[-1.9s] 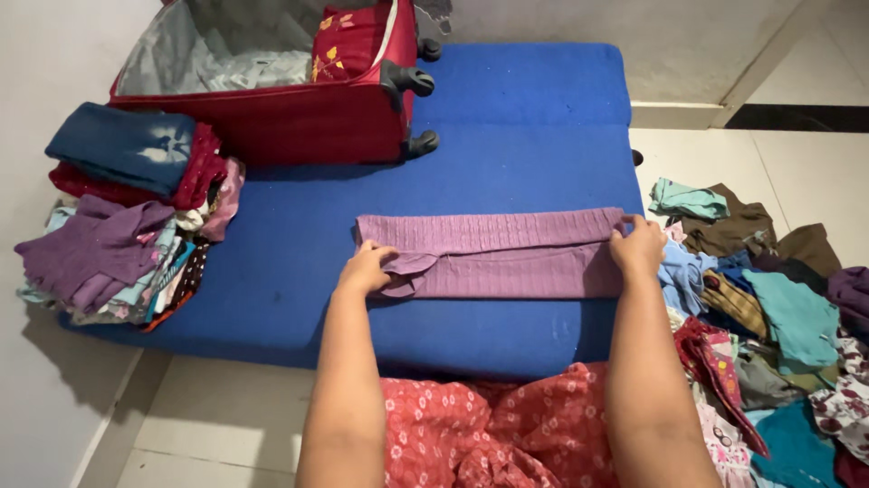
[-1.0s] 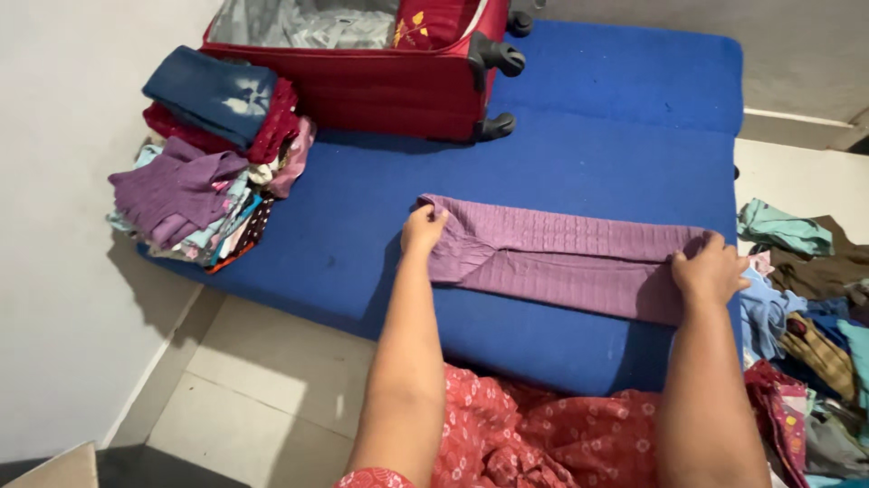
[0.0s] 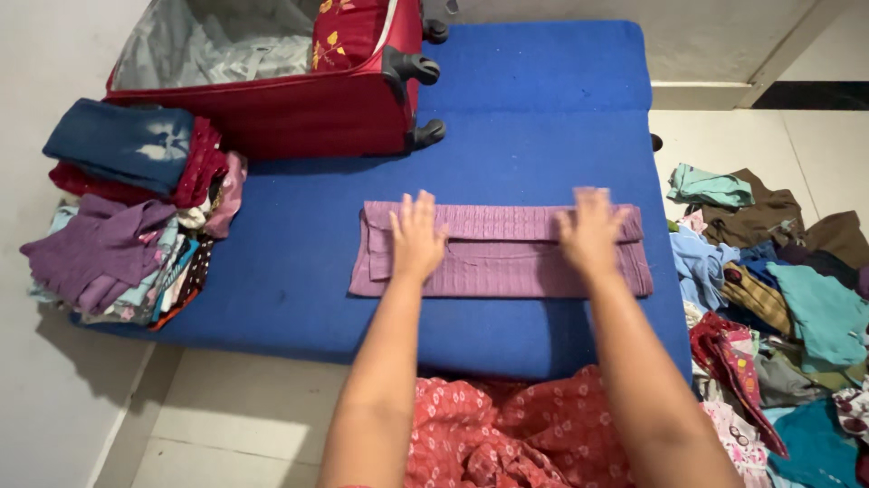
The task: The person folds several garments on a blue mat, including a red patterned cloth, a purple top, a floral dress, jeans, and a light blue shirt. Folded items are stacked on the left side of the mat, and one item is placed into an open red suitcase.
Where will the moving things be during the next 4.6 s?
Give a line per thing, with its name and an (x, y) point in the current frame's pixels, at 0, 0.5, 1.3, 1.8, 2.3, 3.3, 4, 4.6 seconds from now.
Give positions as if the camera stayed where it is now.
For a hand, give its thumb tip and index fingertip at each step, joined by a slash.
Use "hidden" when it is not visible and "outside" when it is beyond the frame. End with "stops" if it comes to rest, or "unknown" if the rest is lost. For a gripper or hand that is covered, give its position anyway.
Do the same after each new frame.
mauve ribbed top: (500, 251) (500, 258) (456, 259) (430, 255) (400, 255) (417, 255) (287, 297) (282, 281)
left hand: (446, 227)/(428, 195) (456, 249)/(440, 222) (426, 221)/(452, 221) (424, 226)/(431, 224) (365, 236)/(362, 223) (425, 227)/(398, 223) (321, 234)/(326, 177) (340, 231)/(316, 201)
right hand: (559, 214)/(581, 190) (608, 229)/(644, 212) (511, 223)/(517, 204) (484, 251)/(488, 229) (451, 292)/(446, 257) (470, 249)/(478, 237) (410, 324)/(380, 300) (350, 245)/(325, 222)

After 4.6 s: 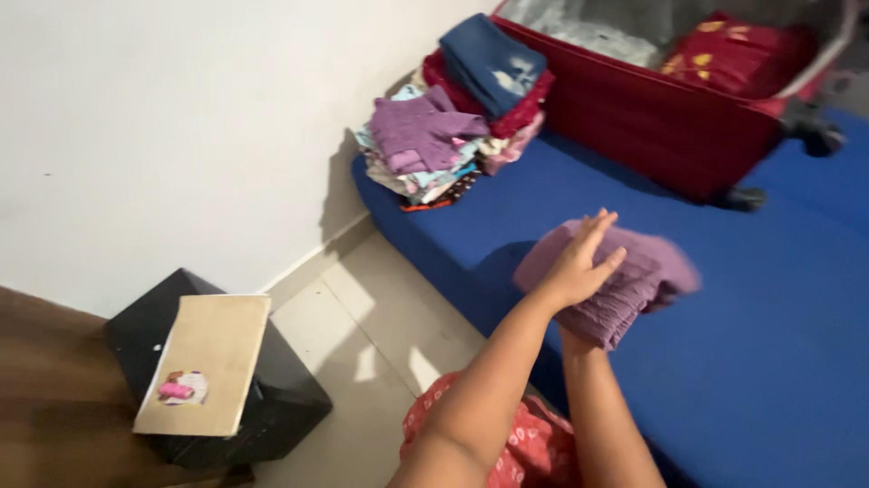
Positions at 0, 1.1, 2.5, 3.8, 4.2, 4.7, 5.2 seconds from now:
mauve ribbed top: (618, 274) (405, 129) hidden (400, 142) stops
light blue polo shirt: outside outside outside outside outside (853, 384) (803, 358)
left hand: (623, 253)/(613, 214) (406, 200)/(376, 189) (833, 470)/(841, 420) outside (676, 275)/(666, 261) (673, 372)/(667, 335) (673, 289)/(674, 292)
right hand: (624, 271)/(603, 235) (442, 158)/(431, 149) outside outside outside (733, 400)/(758, 376) outside

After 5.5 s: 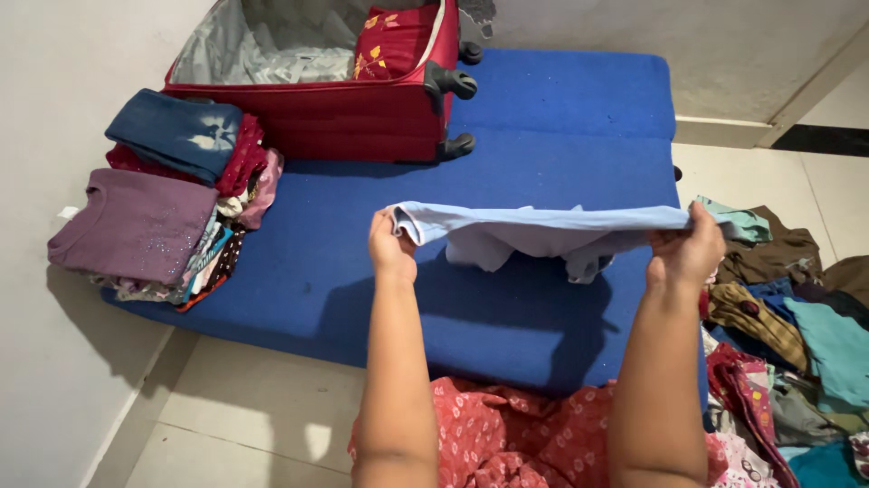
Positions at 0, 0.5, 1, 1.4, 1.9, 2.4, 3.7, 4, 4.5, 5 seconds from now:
light blue polo shirt: (536, 230) (506, 271) (547, 191) (539, 227) (533, 236) (540, 240) (548, 215) stops
left hand: (389, 208)/(396, 205) (382, 172)/(384, 171) (386, 222)/(387, 215) (419, 286)/(404, 284) (439, 262)/(414, 245) (431, 291)/(413, 288) (431, 206)/(448, 209) (420, 229)/(407, 236) (445, 246)/(431, 239) (438, 246)/(429, 249)
right hand: (702, 206)/(695, 200) (613, 198)/(605, 204) (700, 216)/(696, 203) (658, 272)/(663, 268) (628, 266)/(651, 252) (652, 279)/(669, 280) (675, 243)/(670, 249) (650, 256)/(668, 265) (639, 262)/(664, 250) (643, 262)/(661, 247)

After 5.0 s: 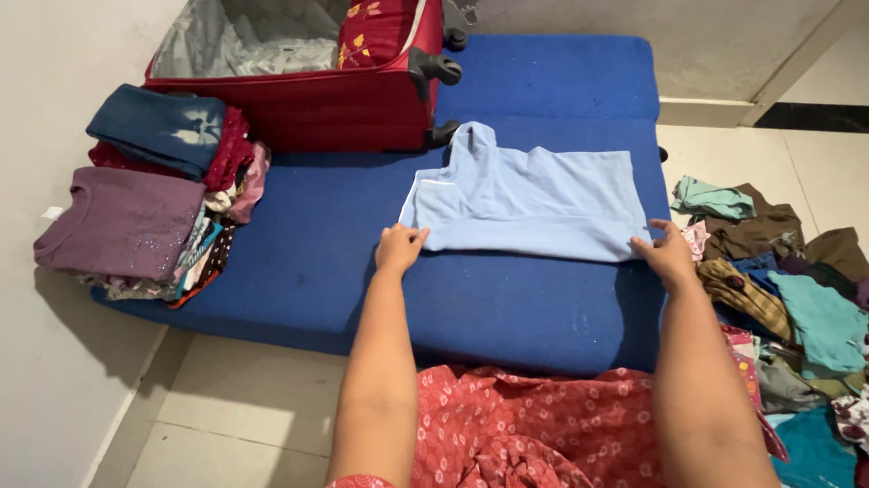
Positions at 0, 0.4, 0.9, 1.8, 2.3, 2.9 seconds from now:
light blue polo shirt: (532, 201) (526, 233) (524, 230) (514, 246) (510, 239) (521, 245)
left hand: (428, 234)/(419, 237) (409, 282)/(390, 280) (427, 257)/(402, 253) (436, 178)/(439, 174) (446, 169)/(440, 160) (412, 236)/(428, 220)
right hand: (632, 242)/(649, 226) (644, 292)/(646, 271) (597, 265)/(604, 258) (559, 196)/(577, 174) (572, 191)/(573, 184) (600, 251)/(589, 239)

